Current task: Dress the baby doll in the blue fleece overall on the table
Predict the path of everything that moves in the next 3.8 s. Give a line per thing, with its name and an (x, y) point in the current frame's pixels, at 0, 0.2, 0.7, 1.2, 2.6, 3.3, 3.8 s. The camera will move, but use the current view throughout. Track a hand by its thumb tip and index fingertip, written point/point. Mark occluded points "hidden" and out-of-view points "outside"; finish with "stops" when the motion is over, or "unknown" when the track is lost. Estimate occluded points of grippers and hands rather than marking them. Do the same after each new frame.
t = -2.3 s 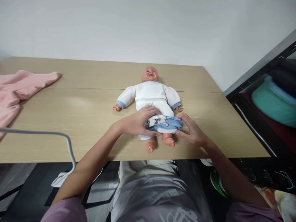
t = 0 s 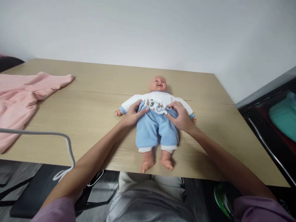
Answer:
left hand: (150, 108)/(148, 106) (150, 108)/(148, 108) (146, 105)/(143, 109) (143, 106)/(143, 107) (143, 106)/(145, 107) (145, 106)/(143, 109) (149, 100)/(146, 103)
right hand: (165, 112)/(167, 109) (167, 106)/(170, 109) (173, 110)/(173, 113) (176, 111)/(173, 110) (175, 111)/(174, 112) (176, 110)/(178, 115) (171, 109)/(172, 110)

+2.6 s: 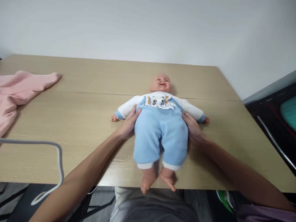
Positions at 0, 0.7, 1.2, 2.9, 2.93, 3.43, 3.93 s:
baby doll: (161, 118) (160, 119) (158, 119) (158, 117) stops
blue fleece overall: (161, 128) (159, 128) (157, 127) (154, 126) (153, 127) (155, 127) (157, 125)
left hand: (142, 107)/(144, 108) (143, 108)/(141, 110) (147, 101)/(145, 103) (131, 109)/(132, 105) (129, 110)/(131, 106) (128, 93)/(129, 96) (135, 90)/(134, 95)
right hand: (178, 111)/(176, 112) (180, 111)/(181, 115) (174, 110)/(175, 110) (138, 95)/(135, 90) (139, 96)/(134, 92) (136, 102)/(147, 103) (141, 97)/(147, 95)

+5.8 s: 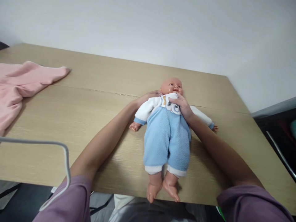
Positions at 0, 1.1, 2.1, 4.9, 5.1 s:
left hand: (161, 96)/(161, 97) (180, 102)/(178, 95) (197, 117)/(197, 114) (175, 103)/(177, 98) (178, 103)/(181, 99)
right hand: (167, 99)/(169, 98) (202, 128)/(207, 120) (190, 121)/(187, 116) (197, 125)/(195, 113) (201, 121)/(200, 115)

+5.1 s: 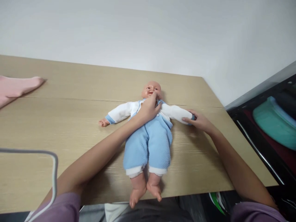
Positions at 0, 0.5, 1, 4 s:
baby doll: (150, 125) (150, 124) (150, 124) (134, 113)
blue fleece overall: (149, 134) (149, 135) (149, 135) (134, 126)
left hand: (160, 104)/(162, 100) (170, 117)/(167, 116) (166, 114)/(172, 110) (127, 77)/(138, 85)
right hand: (182, 118)/(182, 113) (169, 127)/(169, 127) (176, 121)/(177, 114) (147, 114)/(144, 114)

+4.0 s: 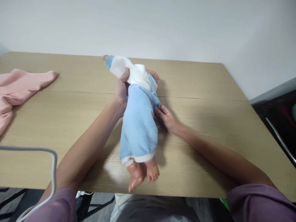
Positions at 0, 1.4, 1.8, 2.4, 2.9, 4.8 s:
baby doll: (140, 106) hidden hidden (128, 103) (143, 107) hidden
blue fleece overall: (140, 120) (127, 117) (123, 116) (125, 114) (141, 121) (152, 131)
right hand: (153, 108)/(150, 108) (143, 120)/(145, 119) (141, 122)/(142, 120) (147, 113)/(147, 112) (177, 123)/(175, 120) unknown

